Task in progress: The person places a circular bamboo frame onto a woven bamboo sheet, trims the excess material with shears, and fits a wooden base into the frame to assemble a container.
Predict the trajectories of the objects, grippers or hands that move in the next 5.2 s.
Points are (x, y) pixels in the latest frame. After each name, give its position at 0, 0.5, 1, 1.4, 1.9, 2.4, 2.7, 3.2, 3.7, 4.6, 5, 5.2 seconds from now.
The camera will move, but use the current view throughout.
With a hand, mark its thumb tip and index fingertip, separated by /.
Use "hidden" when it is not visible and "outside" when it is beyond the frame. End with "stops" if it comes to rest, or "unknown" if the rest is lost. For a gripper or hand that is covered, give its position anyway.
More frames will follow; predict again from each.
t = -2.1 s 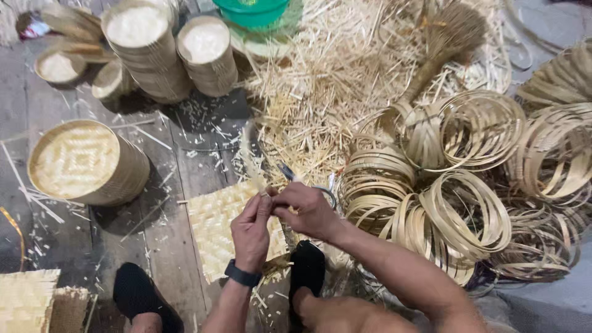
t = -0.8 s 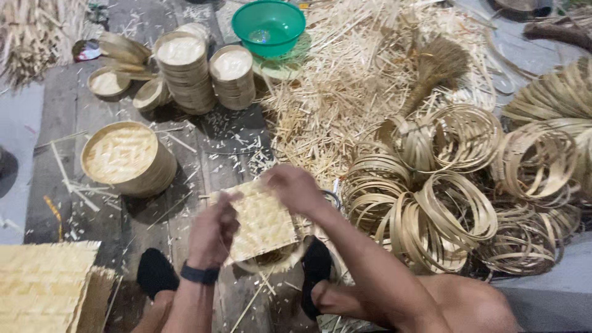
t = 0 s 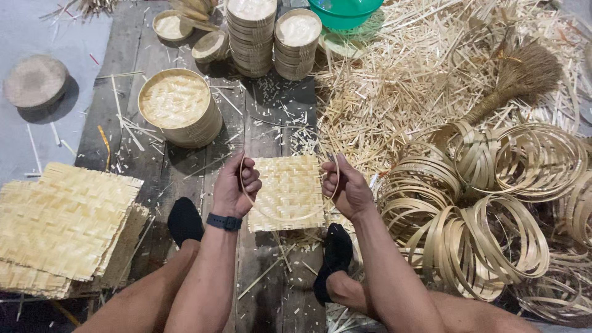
circular bamboo frame: (289, 185) (288, 192) (283, 192) (284, 193) (288, 195) (281, 201) (293, 189) (290, 192) (286, 200) (285, 189) stops
woven bamboo sheet: (286, 192) (286, 192) (286, 192) (286, 192) (286, 192) (286, 192) (295, 182) (298, 187) (291, 197) (291, 186) (291, 186) (286, 189)
left hand: (239, 151)/(247, 165) (245, 171)/(248, 173) (252, 192)/(248, 190) (252, 192)/(247, 190) (257, 196)/(251, 193) (253, 198)/(245, 198) (282, 166)/(283, 158) (286, 160)/(284, 161) (279, 164)/(277, 166) (277, 161)/(272, 166) stops
right hand: (344, 155)/(328, 169) (319, 175)/(321, 173) (313, 186)/(318, 182) (314, 188)/(319, 185) (318, 189)/(322, 186) (313, 193)/(317, 190) (274, 227)/(279, 195) (275, 228)/(276, 203) (290, 166)/(287, 168) (302, 159)/(296, 173) (303, 166)/(305, 164) (344, 157)/(342, 158)

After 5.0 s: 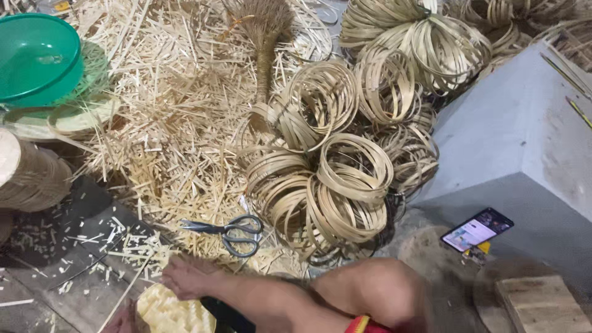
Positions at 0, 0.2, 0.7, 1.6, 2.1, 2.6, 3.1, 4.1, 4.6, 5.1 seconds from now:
circular bamboo frame: (174, 314) (172, 315) (169, 321) (181, 325) (182, 324) (183, 327) (191, 325) (189, 331) outside outside
woven bamboo sheet: (174, 313) (173, 315) (170, 323) (180, 323) (181, 322) (182, 325) (191, 324) (189, 330) outside outside
round wooden base with block handle: hidden hidden (169, 321) (181, 325) (182, 324) (183, 327) (192, 324) (189, 331) outside outside
metal shears: (227, 232) (227, 232) (227, 231) (248, 250) (234, 256) (230, 256) (222, 264) (223, 264) (220, 271) (225, 264)
left hand: (140, 294)/(140, 301) (135, 299)/(133, 305) outside (203, 329)/(178, 308) (201, 312)/(151, 321) (200, 324)/(162, 310) (205, 326)/(172, 308) (213, 332)/(195, 308) outside/(199, 319) (205, 325)/(153, 331)
right hand: (163, 287)/(166, 276) (189, 244)/(190, 243) (240, 245)/(247, 239) (244, 269)/(257, 252) (240, 255)/(244, 246) (235, 259)/(243, 242) (234, 260)/(237, 245) (234, 258)/(236, 245) (232, 274)/(232, 247) (232, 268)/(236, 249)

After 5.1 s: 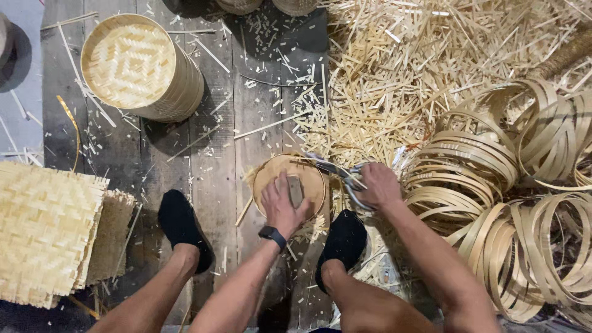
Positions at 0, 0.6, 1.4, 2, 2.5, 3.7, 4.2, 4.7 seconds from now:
circular bamboo frame: (289, 189) (291, 192) (292, 195) (289, 193) (289, 196) (295, 200) (290, 200) (293, 186)
round wooden base with block handle: (289, 189) (291, 192) (292, 195) (289, 193) (289, 196) (295, 201) (290, 200) (293, 186)
metal shears: (344, 176) (348, 176) (332, 175) (341, 175) (339, 176) (370, 159) stops
left hand: (307, 199)/(282, 166) (303, 205)/(294, 174) (297, 212)/(300, 177) (306, 200)/(306, 188) (294, 219)/(308, 198) (303, 161)/(295, 164) (263, 194)/(260, 191) (267, 203)/(273, 200)
right hand: (350, 185)/(365, 175) (354, 188)/(368, 183) (343, 185)/(357, 174) (350, 184)/(362, 177) (351, 182)/(362, 175) (322, 188)/(329, 190) (325, 211)/(328, 208) (320, 205)/(322, 207)

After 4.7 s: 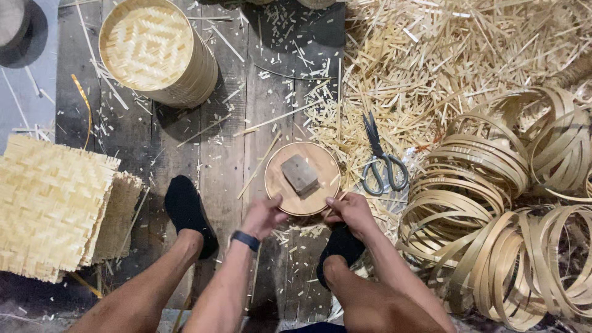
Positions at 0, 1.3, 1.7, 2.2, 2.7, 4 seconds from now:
circular bamboo frame: (302, 179) (305, 163) (306, 161) (242, 155) (260, 163) (292, 171)
woven bamboo sheet: hidden hidden hidden (242, 156) (260, 164) (292, 172)
round wooden base with block handle: (302, 179) (308, 166) (310, 167) (315, 176) (319, 179) (296, 174)
left hand: (276, 194)/(281, 191) (288, 143)/(291, 138) (287, 141)/(289, 138) (194, 130)/(210, 140) (212, 131)/(227, 135) (257, 175)/(254, 171)
right hand: (328, 199)/(330, 202) (301, 175)/(321, 171) (304, 176)/(324, 170) (327, 187)/(326, 176) (344, 190)/(341, 183) (327, 184)/(329, 182)

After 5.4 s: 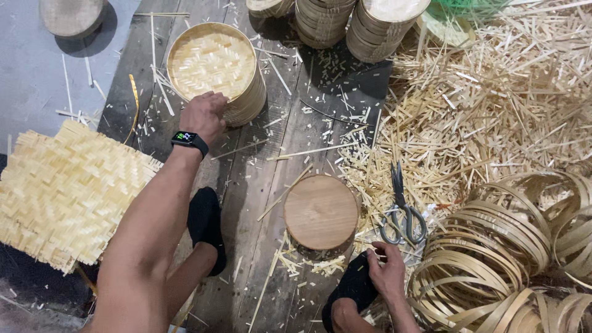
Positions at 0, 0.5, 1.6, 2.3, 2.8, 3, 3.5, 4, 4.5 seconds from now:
woven bamboo sheet: (81, 190) (81, 190) (54, 171) outside (317, 214) (317, 211) (314, 209) stops
left hand: (218, 117)/(226, 99) (169, 146)/(147, 112) (73, 205)/(55, 212) (113, 192)/(108, 191) (306, 263)/(315, 252) (289, 218)/(272, 200) (280, 205)/(274, 203) (279, 203)/(271, 197) (305, 249)/(303, 250)
right hand: (370, 250)/(375, 244) (356, 238)/(353, 234) (343, 243)/(337, 248) (350, 243)/(342, 243) (350, 223)/(353, 223) (348, 221)/(352, 217) (347, 219)/(352, 219) stops

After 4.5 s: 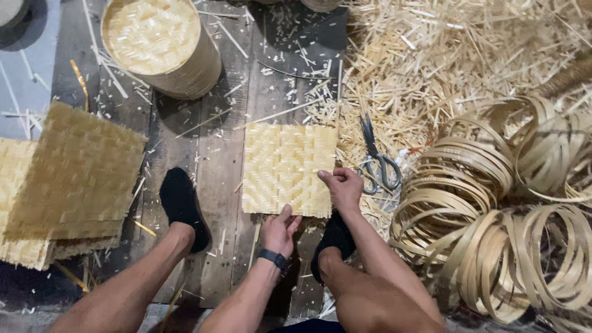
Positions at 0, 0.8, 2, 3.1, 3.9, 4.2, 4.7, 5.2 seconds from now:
circular bamboo frame: hidden (570, 247) (324, 280) (286, 187) (289, 166) stops
left hand: (286, 209)/(285, 211) (307, 213)/(310, 216) (270, 167)/(283, 210) (240, 142)/(236, 161) (253, 163)/(248, 159) (254, 161)/(248, 157) (258, 163)/(250, 159) (263, 154)/(256, 145)
right hand: (322, 174)/(331, 176) (542, 235)/(546, 234) (281, 215)/(290, 204) (344, 132)/(348, 162) (325, 164)/(331, 158) (325, 164)/(331, 159) (328, 164)/(333, 159) (323, 158)/(333, 156)

